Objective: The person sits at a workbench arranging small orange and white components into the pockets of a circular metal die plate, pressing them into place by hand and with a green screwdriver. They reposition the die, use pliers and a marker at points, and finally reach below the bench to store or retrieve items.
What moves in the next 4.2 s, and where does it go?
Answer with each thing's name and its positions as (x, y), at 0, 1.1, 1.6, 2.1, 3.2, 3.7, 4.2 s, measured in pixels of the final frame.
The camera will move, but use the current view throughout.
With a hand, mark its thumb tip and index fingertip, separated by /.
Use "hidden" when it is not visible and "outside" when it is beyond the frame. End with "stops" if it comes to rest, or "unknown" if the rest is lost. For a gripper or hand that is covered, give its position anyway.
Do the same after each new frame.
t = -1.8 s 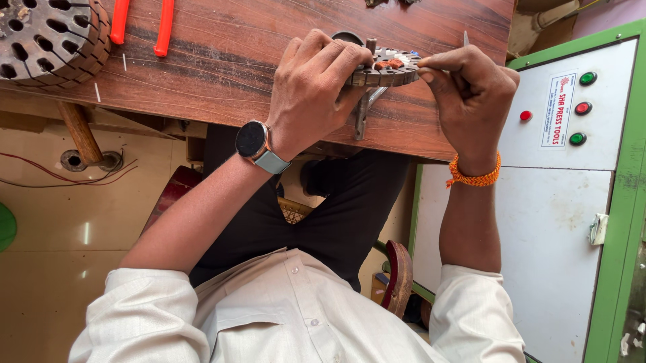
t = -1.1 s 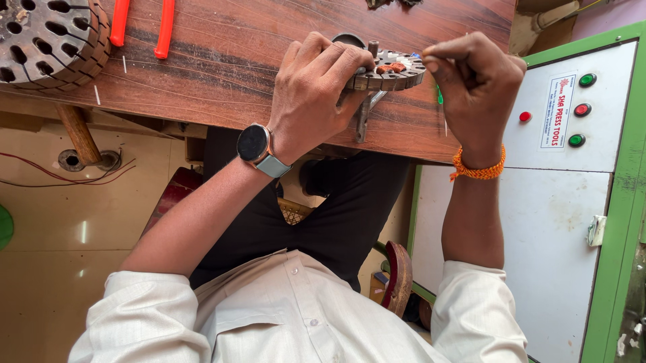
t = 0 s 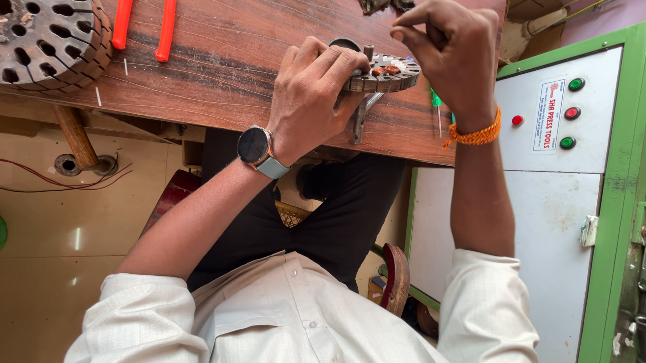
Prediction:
left hand: (356, 90)/(364, 64) (372, 99)/(364, 27) (343, 49)/(363, 53) (389, 58)/(402, 22) (366, 51)/(373, 45) stops
right hand: (397, 24)/(402, 25) (383, 1)/outside outside/(426, 3) outside/(437, 1) (391, 93)/(401, 96) (385, 99)/(399, 103) (400, 91)/(411, 97)

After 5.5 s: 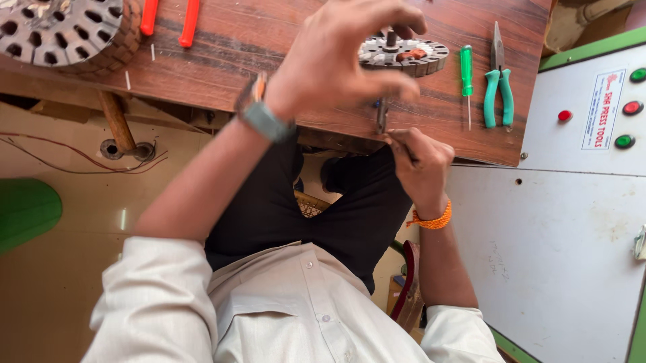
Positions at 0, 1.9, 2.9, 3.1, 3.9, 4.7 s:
left hand: (413, 96)/(413, 30) (391, 48)/outside (385, 40)/(384, 9) (392, 49)/(390, 18) (402, 93)/(395, 48) (382, 84)/(383, 58)
right hand: (391, 135)/(394, 135) outside (393, 93)/(404, 99) (379, 113)/(389, 119) (408, 138)/(405, 134) (447, 45)/(454, 44)

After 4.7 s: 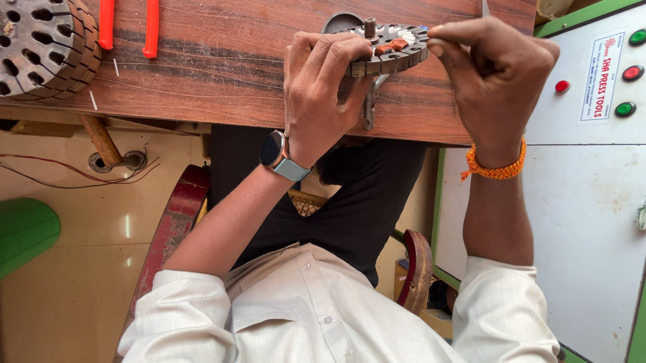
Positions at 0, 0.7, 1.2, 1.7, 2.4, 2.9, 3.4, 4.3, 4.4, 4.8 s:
thin copper wire: hidden (424, 49) hidden hidden hidden (391, 52) (391, 57) hidden hidden hidden
left hand: (369, 74)/(366, 48) (374, 71)/(368, 48) (373, 73)/(370, 50) (385, 83)/(373, 34) (384, 38)/outside (382, 35)/(382, 5) (378, 34)/(380, 8) (373, 58)/(375, 15) (361, 61)/(369, 19) (357, 66)/(364, 29)
right hand: (433, 27)/(440, 26) (442, 39)/(450, 36) (438, 20)/(445, 19) unknown

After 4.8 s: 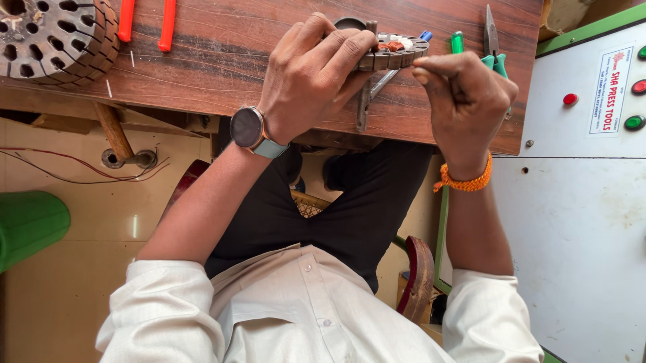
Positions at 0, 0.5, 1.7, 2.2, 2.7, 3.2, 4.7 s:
left hand: (362, 71)/(369, 34) (371, 75)/(380, 39) (392, 45)/outside (393, 46)/(402, 4) (394, 91)/(389, 18) (369, 75)/(378, 46) (381, 88)/(377, 50)
right hand: (419, 63)/(427, 66) (403, 21)/(414, 19) (405, 54)/(419, 51) (400, 77)/(408, 72) (396, 120)/(395, 116) (438, 73)/(444, 71) outside

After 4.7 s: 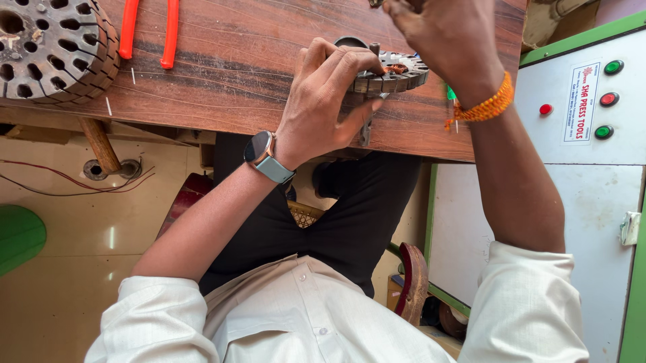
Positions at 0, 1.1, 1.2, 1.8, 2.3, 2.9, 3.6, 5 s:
left hand: (377, 101)/(374, 65) (382, 61)/(383, 36) (385, 58)/(386, 35) (368, 85)/(381, 54) (368, 87)/(372, 64) (372, 89)/(376, 65) (374, 94)/(381, 63) (395, 60)/outside
right hand: (391, 0)/(397, 1) (399, 91)/(404, 92) (391, 104)/(395, 104) (426, 103)/(430, 104) (425, 64)/(436, 71) (439, 41)/(449, 52) outside/(434, 14) unknown

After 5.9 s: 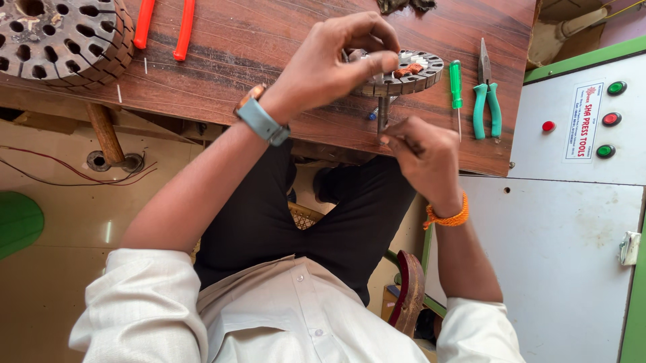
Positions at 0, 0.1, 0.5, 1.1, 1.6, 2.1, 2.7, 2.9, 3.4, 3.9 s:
left hand: (396, 70)/(398, 44) (397, 97)/(398, 47) (375, 86)/(392, 57) (379, 94)/(384, 68) (384, 93)/(389, 70) (386, 93)/(391, 69) (406, 82)/(382, 19) (412, 50)/outside (398, 64)/(401, 45) (395, 93)/(409, 51)
right hand: (390, 135)/(390, 135) (390, 141)/(390, 140) (455, 109)/(456, 108) (433, 72)/(442, 73) (440, 79)/(450, 83) (448, 54)/(459, 59) (409, 9)/(418, 10) outside/(415, 3) (413, 96)/(424, 94) (404, 135)/(405, 134)

